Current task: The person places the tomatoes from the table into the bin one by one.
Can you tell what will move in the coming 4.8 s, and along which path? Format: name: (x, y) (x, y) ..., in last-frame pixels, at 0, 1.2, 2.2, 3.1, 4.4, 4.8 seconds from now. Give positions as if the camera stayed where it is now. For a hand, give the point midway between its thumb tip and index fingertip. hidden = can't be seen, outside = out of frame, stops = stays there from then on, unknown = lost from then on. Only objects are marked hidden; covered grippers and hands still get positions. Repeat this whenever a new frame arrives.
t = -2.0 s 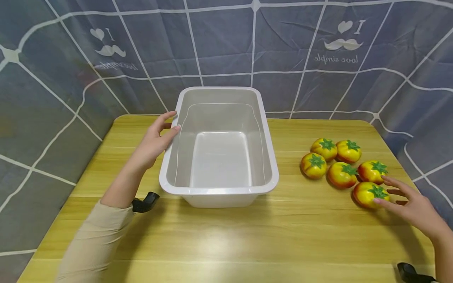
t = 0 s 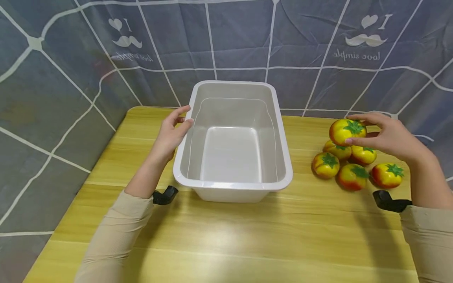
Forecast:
yellow-red tomato: (348, 132) (273, 84) (226, 96) (222, 140) stops
right hand: (347, 130) (270, 80) (222, 93) (238, 77) (367, 134) (387, 147)

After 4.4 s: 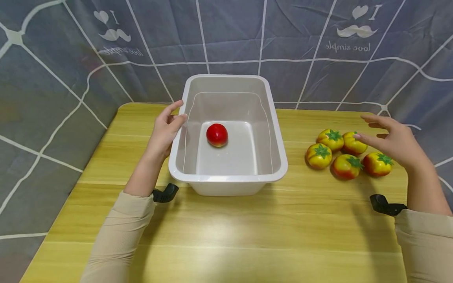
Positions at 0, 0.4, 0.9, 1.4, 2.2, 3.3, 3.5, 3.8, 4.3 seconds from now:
yellow-red tomato: (378, 164) (378, 164) (378, 164) (377, 165) (380, 150) (332, 110) (324, 104) (311, 91) (282, 76)
right hand: (358, 125) (377, 138) (388, 157) (381, 159) (386, 146) (336, 103) (326, 96) (313, 84) (282, 67)

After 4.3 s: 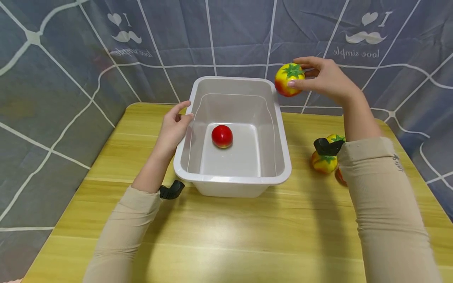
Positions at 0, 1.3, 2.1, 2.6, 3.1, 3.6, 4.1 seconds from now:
yellow-red tomato: (290, 80) (239, 98) (239, 100) (243, 127) stops
right hand: (289, 71) (237, 92) (236, 94) (245, 75) (306, 50) (375, 75) (401, 100)

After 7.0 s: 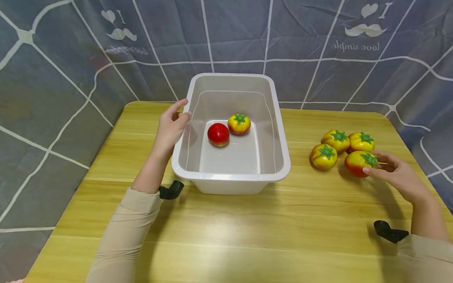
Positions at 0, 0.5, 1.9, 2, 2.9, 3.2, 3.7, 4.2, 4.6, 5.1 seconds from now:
yellow-red tomato: (362, 164) (361, 147) (282, 98) (273, 100) (230, 153) stops
right hand: (366, 162) (365, 145) (284, 93) (274, 96) (250, 100) (259, 93) (309, 86) (348, 103) (373, 112) (379, 134)

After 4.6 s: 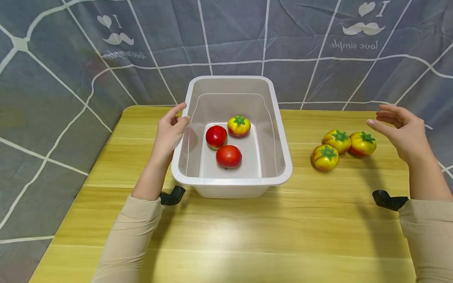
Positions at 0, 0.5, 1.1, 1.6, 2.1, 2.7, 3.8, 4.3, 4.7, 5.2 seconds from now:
yellow-red tomato: (362, 144) (362, 144) (362, 143) (361, 143) (364, 144) (372, 136) (330, 98) (296, 92) (269, 96) (260, 99)
right hand: (372, 114) (379, 135) (367, 145) (366, 144) (368, 144) (376, 136) (336, 100) (302, 92) (275, 94) (268, 98)

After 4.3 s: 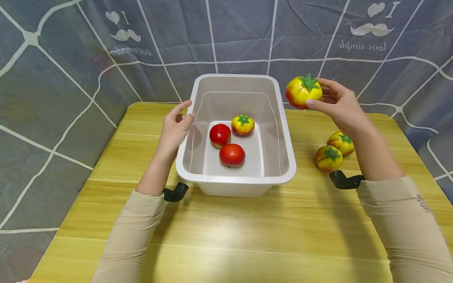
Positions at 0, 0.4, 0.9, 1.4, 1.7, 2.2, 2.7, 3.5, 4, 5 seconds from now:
yellow-red tomato: (304, 92) (277, 96) (267, 98) (261, 164) stops
yellow-red tomato: (341, 143) (341, 143) (341, 143) (341, 143) (341, 143) (341, 143) (341, 143) (341, 143) (342, 142) (347, 131)
right hand: (308, 92) (281, 94) (273, 97) (281, 99) (305, 100) (348, 109) (359, 123) (352, 139) (347, 138) (350, 126)

